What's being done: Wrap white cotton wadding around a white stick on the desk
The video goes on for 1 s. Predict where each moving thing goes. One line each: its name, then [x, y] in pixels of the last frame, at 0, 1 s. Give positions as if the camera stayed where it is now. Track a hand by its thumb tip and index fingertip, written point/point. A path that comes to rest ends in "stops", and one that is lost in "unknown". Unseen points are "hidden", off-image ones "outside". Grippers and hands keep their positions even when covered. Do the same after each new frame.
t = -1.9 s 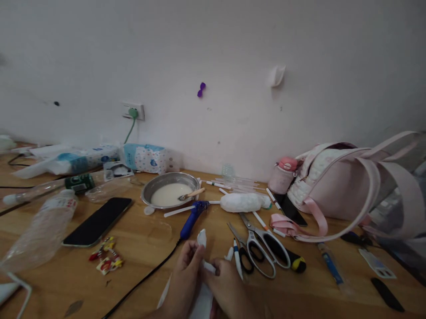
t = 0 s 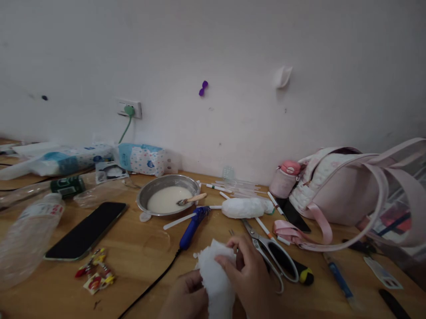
white cotton wadding sheet: [216, 276] [218, 299]
right hand: [222, 255]/[225, 248] [216, 288]/[219, 290]

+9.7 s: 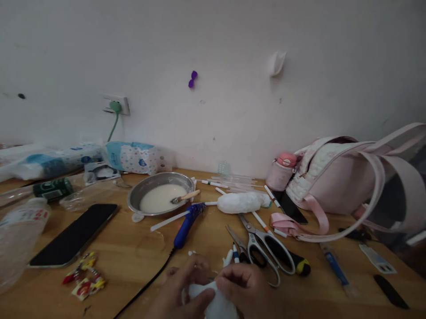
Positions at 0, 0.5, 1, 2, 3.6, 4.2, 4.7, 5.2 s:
white cotton wadding sheet: [215, 301] [215, 307] [211, 301] [209, 301] [202, 289] [218, 293] [216, 286] [214, 280]
left hand: [212, 290]/[210, 280] [217, 286]/[208, 300] [211, 276]/[204, 287] [209, 273]/[204, 285] [212, 273]/[210, 283] [213, 282]/[210, 302] unknown
right hand: [216, 283]/[214, 292] [210, 281]/[213, 294] [215, 270]/[211, 288] [207, 281]/[207, 283] [204, 287]/[207, 300] [219, 271]/[221, 281] unknown

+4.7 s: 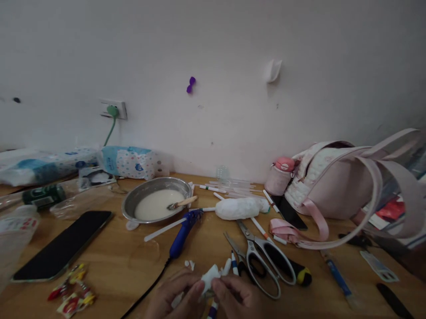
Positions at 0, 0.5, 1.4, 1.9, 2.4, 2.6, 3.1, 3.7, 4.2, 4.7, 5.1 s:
white cotton wadding sheet: [214, 300] [212, 293] outside [211, 304] [214, 306] [212, 306] [213, 297] [205, 295] [209, 307] [208, 291] [209, 279]

